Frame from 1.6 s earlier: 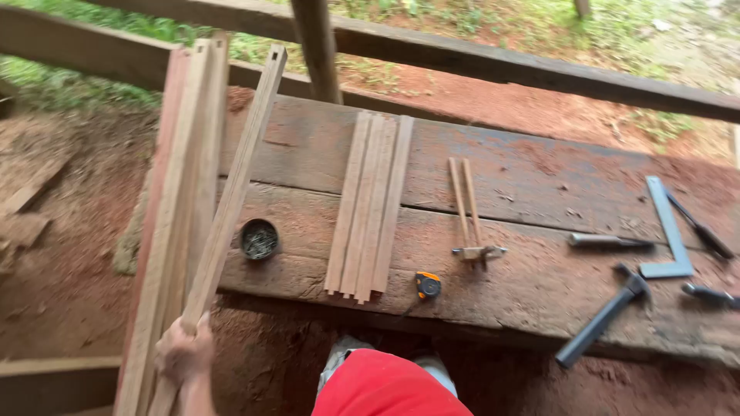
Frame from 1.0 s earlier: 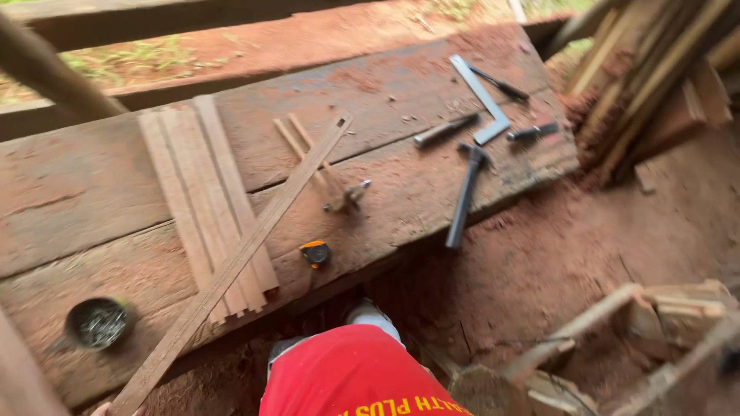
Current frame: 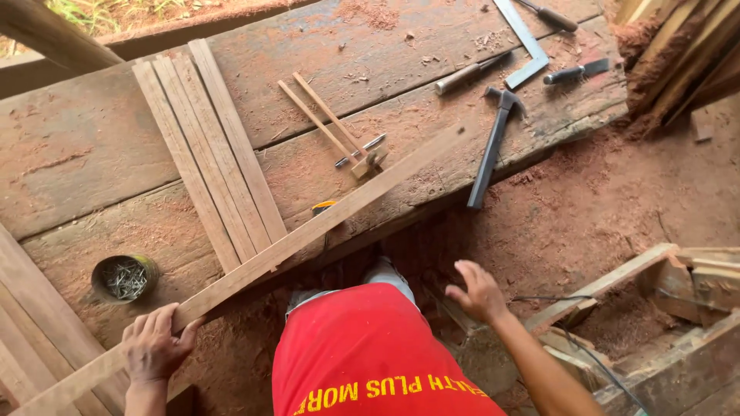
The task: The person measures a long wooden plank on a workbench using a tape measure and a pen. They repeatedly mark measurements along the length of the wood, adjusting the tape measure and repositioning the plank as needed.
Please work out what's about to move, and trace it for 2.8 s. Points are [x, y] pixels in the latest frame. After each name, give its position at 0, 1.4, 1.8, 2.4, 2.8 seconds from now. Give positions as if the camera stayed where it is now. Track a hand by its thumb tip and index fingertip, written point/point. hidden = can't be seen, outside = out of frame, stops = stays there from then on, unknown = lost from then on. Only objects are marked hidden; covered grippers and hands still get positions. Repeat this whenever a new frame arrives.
long mortised wooden plank: [245, 275] [311, 213] [241, 236] stops
orange and black tape measure: [325, 207] [476, 260] [406, 249] [367, 191] hidden
dark claw hammer: [491, 147] [491, 147] [491, 147] [489, 176] [515, 170]
left hand: [200, 316]/[174, 304] [255, 271]/[235, 263] [353, 245]/[354, 235] [395, 172]/[374, 166] [482, 211]/[486, 213]
right hand: [444, 280]/[455, 254] [472, 261]/[486, 256] [421, 262]/[425, 237] [482, 202]/[476, 212] [498, 201]/[501, 200]

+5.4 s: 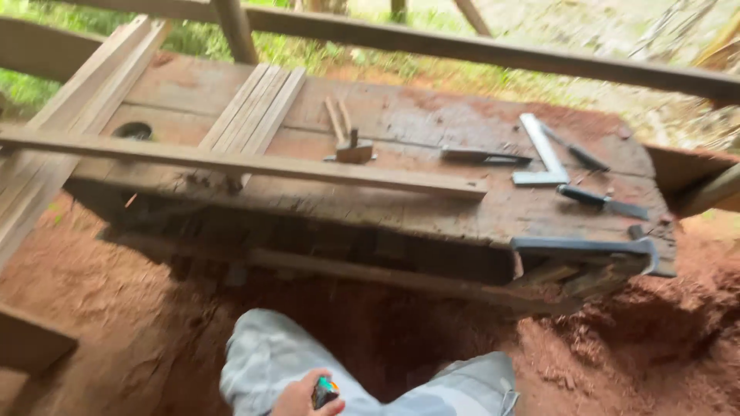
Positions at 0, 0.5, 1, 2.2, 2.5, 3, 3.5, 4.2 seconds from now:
orange and black tape measure: [324, 392] [350, 312] [342, 291] [342, 183] [391, 161] [399, 163] [399, 168] [439, 200]
wooden marking gauge: [349, 142] [349, 142] [354, 109] [351, 121] stops
silver pen: [335, 158] [335, 158] [335, 158] [364, 304] [363, 322] [415, 318] [419, 316] [467, 194]
left hand: [339, 399]/[331, 369] [365, 297]/[359, 296] [349, 276]/[335, 296] [353, 196]/[335, 174] [402, 172]/[386, 160] [409, 171]/[388, 156] [408, 179]/[391, 158] [440, 206]/[453, 175]

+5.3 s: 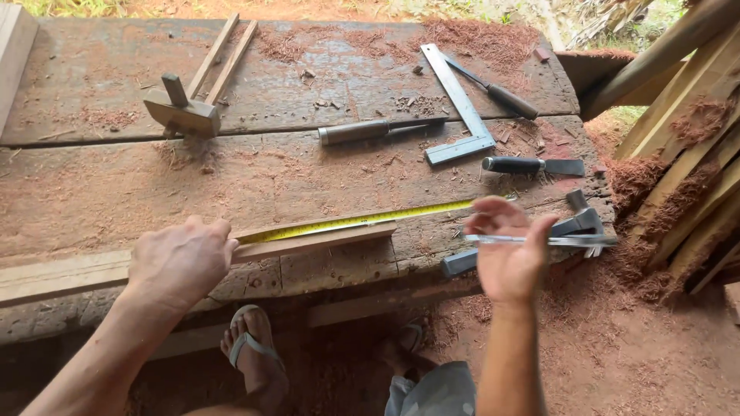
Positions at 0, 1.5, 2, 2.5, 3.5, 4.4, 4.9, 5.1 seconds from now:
silver pen: [538, 240] [422, 246] [418, 249] [423, 244] stops
left hand: [237, 244]/[211, 251] [216, 248]/[202, 251] [218, 247]/[202, 251] [217, 249]/[202, 251] [219, 247]/[202, 252] stops
right hand: [553, 210]/[499, 206] [392, 228]/[393, 219] [386, 235]/[385, 227] stops

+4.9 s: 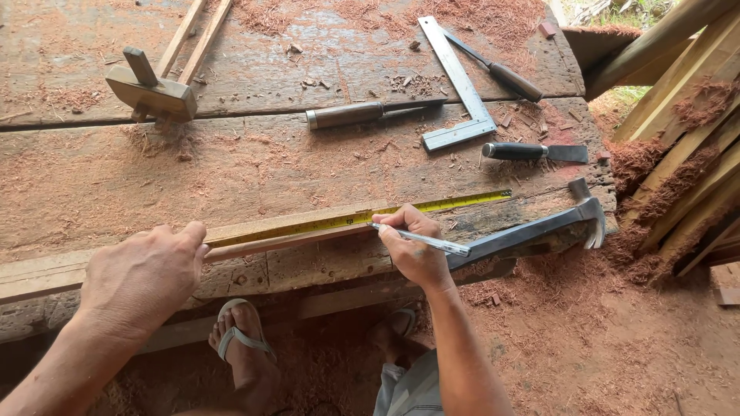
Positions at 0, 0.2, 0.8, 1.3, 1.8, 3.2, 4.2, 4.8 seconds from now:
orange and black tape measure: [197, 246] [196, 245] [188, 247] [213, 373] outside [279, 415] hidden hidden
silver pen: [420, 238] [426, 237] [516, 360] [475, 405] [324, 412] [367, 389] [347, 391] [338, 396]
left hand: [203, 246]/[184, 252] [204, 243]/[186, 255] [202, 243]/[190, 238] [244, 320]/[252, 328] outside outside/[304, 398] outside/[285, 401] outside
right hand: [384, 226]/[384, 229] [389, 226]/[387, 226] [536, 359]/[494, 321] [519, 392]/[444, 369] [306, 394]/[301, 352] [414, 383]/[363, 379] [418, 376]/[397, 376] [405, 374]/[384, 365]

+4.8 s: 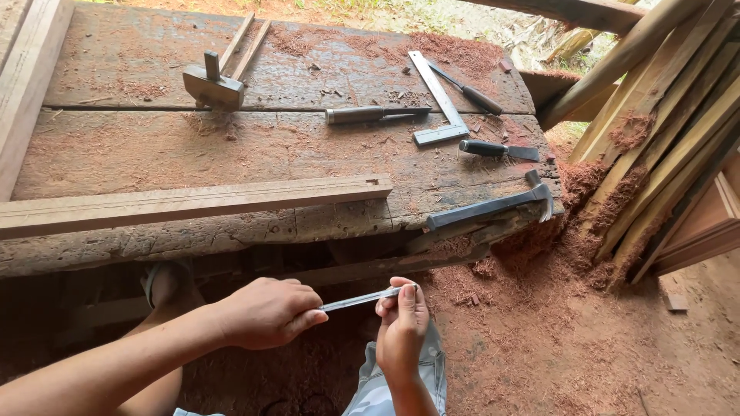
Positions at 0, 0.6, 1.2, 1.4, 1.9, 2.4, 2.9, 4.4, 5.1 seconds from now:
long mortised wooden plank: [179, 202] [179, 202] [179, 202] [179, 202] [179, 202] [179, 202] [179, 202] [349, 220] [372, 188]
orange and black tape measure: hidden [279, 237] [275, 253] [274, 259] [271, 271] [264, 270] [255, 277] hidden [283, 182]
dark claw hammer: [490, 207] [490, 207] [490, 207] [490, 207] [490, 207] [502, 215] [422, 127] [322, 97] [322, 97]
silver pen: [361, 299] [358, 283] [358, 280] [361, 284] [485, 225] [496, 246] hidden [465, 206] [466, 202]
left hand: [321, 320]/[311, 317] [316, 283]/[320, 273] [321, 287]/[310, 278] [326, 295]/[314, 285] [294, 280]/[294, 248] [284, 278]/[282, 247] [272, 284]/[272, 256] [222, 177]/[223, 171] [320, 185]/[313, 176]
right hand: [410, 286]/[394, 282] [401, 279]/[386, 281] [412, 280]/[396, 272] [414, 281]/[395, 275] [466, 215]/[490, 217] [468, 241]/[476, 240] [423, 164]/[418, 160] [430, 226]/[438, 203] [424, 210]/[437, 168]

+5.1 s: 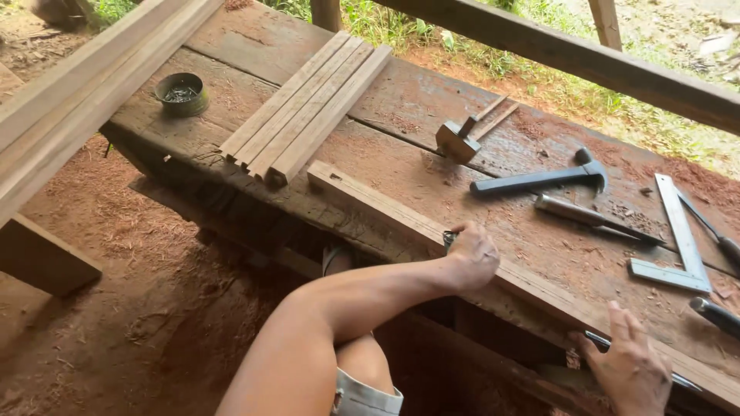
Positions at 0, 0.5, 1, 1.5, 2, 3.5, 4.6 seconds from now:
long mortised wooden plank: [538, 289] [612, 355] [638, 354] [648, 358] [604, 346] stops
orange and black tape measure: [452, 240] [393, 209] [432, 262] [406, 252] [414, 268] [364, 244] [365, 242]
silver pen: [642, 362] outside [509, 317] [491, 303] [448, 280] [605, 350] [611, 346]
left hand: [484, 259]/[481, 248] [409, 213]/[399, 212] [454, 275]/[450, 241] [413, 273]/[421, 252] [413, 291]/[441, 244] [389, 253]/[385, 248] [397, 252]/[388, 251]
right hand: [578, 339]/[617, 304] outside/[715, 383] [500, 298]/[502, 287] [470, 290]/[475, 269] [444, 280]/[449, 259] [587, 336]/[589, 328] [588, 334]/[588, 326]

